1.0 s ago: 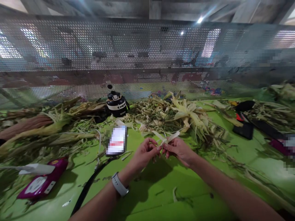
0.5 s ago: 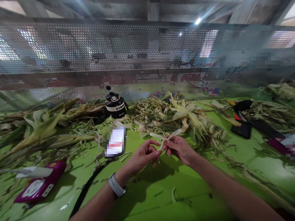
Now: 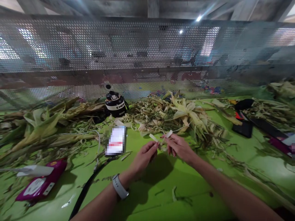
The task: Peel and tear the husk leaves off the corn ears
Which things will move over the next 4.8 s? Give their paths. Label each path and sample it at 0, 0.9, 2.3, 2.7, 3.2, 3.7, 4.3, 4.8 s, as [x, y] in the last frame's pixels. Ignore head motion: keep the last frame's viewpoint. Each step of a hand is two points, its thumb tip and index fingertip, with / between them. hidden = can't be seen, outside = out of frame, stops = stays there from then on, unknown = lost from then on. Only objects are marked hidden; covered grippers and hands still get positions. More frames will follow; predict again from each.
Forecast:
knotted pale corn husk strips: [162, 142] [157, 143] [161, 157] [165, 162] [161, 155] [162, 157] [154, 142] [158, 143]
left hand: [161, 145]/[161, 150] [158, 141]/[157, 152] [170, 162]/[174, 169] [175, 167]/[176, 177] [166, 152]/[166, 162] [167, 155]/[164, 166] [156, 142]/[157, 138] [161, 146]/[162, 142]
right hand: [162, 141]/[159, 140] [160, 145]/[164, 154] [158, 152]/[155, 152] [158, 148]/[158, 150] [163, 150]/[170, 156] [165, 145]/[175, 152] [155, 156]/[157, 158] [154, 159]/[161, 164]

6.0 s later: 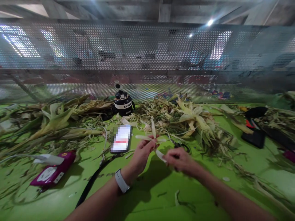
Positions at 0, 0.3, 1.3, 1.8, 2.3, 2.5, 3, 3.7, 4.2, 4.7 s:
knotted pale corn husk strips: [155, 141] [164, 148] [158, 139] [155, 140] [163, 143] [163, 144] [163, 143] [160, 140] [162, 145] [164, 146]
left hand: [158, 141]/[157, 139] [168, 153]/[167, 148] [158, 140]/[162, 142] [161, 143]/[159, 140] [165, 151]/[165, 144] [165, 149]/[162, 139] [163, 148]/[160, 141] [160, 142]/[152, 135] [165, 151]/[165, 148] [163, 148]/[164, 146]
right hand: [166, 154]/[170, 164] [172, 139]/[170, 142] [167, 147]/[165, 145] [164, 155]/[159, 153] [168, 145]/[167, 147] [168, 145]/[167, 148] [167, 145]/[167, 147] [166, 148]/[164, 145] [167, 146]/[166, 148] [166, 146]/[168, 148]

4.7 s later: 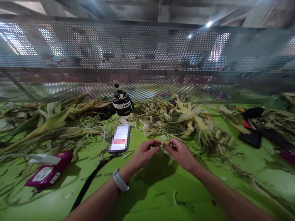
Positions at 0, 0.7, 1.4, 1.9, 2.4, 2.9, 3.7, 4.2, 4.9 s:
knotted pale corn husk strips: [163, 146] [156, 141] [164, 150] [164, 148] [162, 144] [161, 146] [161, 146] [161, 146] [164, 146]
left hand: [162, 148]/[163, 146] [157, 142]/[153, 138] [166, 154]/[165, 150] [168, 154]/[163, 150] [161, 147]/[158, 144] [163, 149]/[160, 147] [165, 150]/[163, 147] [165, 149]/[161, 145] [165, 150]/[163, 143]
right hand: [164, 146]/[166, 148] [164, 151]/[165, 154] [167, 143]/[170, 146] [167, 142]/[170, 145] [164, 149]/[167, 139] [165, 149]/[164, 146] [166, 147]/[162, 143] [165, 146]/[163, 147] [166, 145]/[167, 138]

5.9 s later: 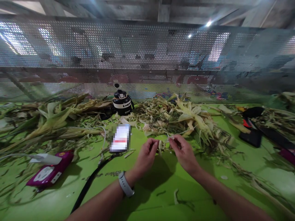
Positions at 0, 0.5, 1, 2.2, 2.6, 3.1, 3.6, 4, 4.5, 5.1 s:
knotted pale corn husk strips: [163, 145] [164, 146] [160, 146] [166, 153] [165, 155] [167, 152] [161, 143] [166, 149] [169, 156] [161, 141]
right hand: [169, 140]/[168, 144] [169, 141]/[168, 142] [161, 146]/[161, 144] [167, 142]/[169, 147] [166, 142]/[169, 148] [172, 136]/[173, 145] [167, 141]/[171, 151] [166, 145]/[163, 143] [163, 150]/[163, 152] [173, 143]/[171, 144]

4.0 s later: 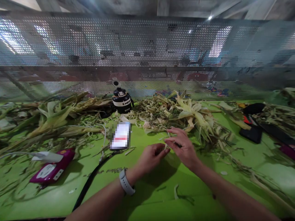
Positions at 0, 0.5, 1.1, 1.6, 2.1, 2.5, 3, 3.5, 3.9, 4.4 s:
knotted pale corn husk strips: [166, 146] [169, 153] [161, 138] [160, 138] [157, 137] [162, 141] [165, 143] [166, 146] [166, 152] [169, 161]
left hand: [170, 149]/[170, 154] [168, 154]/[163, 161] [164, 141]/[165, 144] [164, 141]/[166, 139] [161, 138]/[164, 136] [166, 144]/[166, 141] [169, 148]/[166, 150] [169, 151]/[165, 153] [172, 158]/[170, 160] [173, 161]/[172, 165]
right hand: [167, 142]/[164, 140] [164, 147]/[163, 149] [173, 140]/[171, 141] [163, 145]/[163, 150] [161, 151]/[164, 157] [169, 139]/[172, 148] [168, 141]/[170, 146] [165, 144]/[164, 137] [164, 154]/[161, 148] [162, 152]/[162, 155]

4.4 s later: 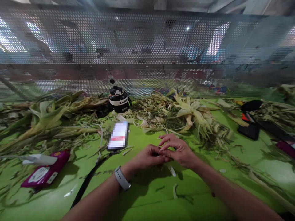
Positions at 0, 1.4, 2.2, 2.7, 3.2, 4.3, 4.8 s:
knotted pale corn husk strips: [167, 160] [164, 146] [162, 138] [163, 139] [162, 138] [163, 145] [158, 150]
left hand: [172, 160]/[170, 165] [164, 144]/[164, 147] [161, 142]/[161, 139] [159, 146]/[164, 142] [161, 144]/[158, 139] [161, 148]/[164, 146] [156, 143]/[157, 144]
right hand: [160, 152]/[161, 154] [168, 137]/[169, 139] [164, 141]/[166, 145] [164, 144]/[164, 145] [163, 144]/[161, 145] [166, 143]/[164, 143] [164, 145]/[163, 146]

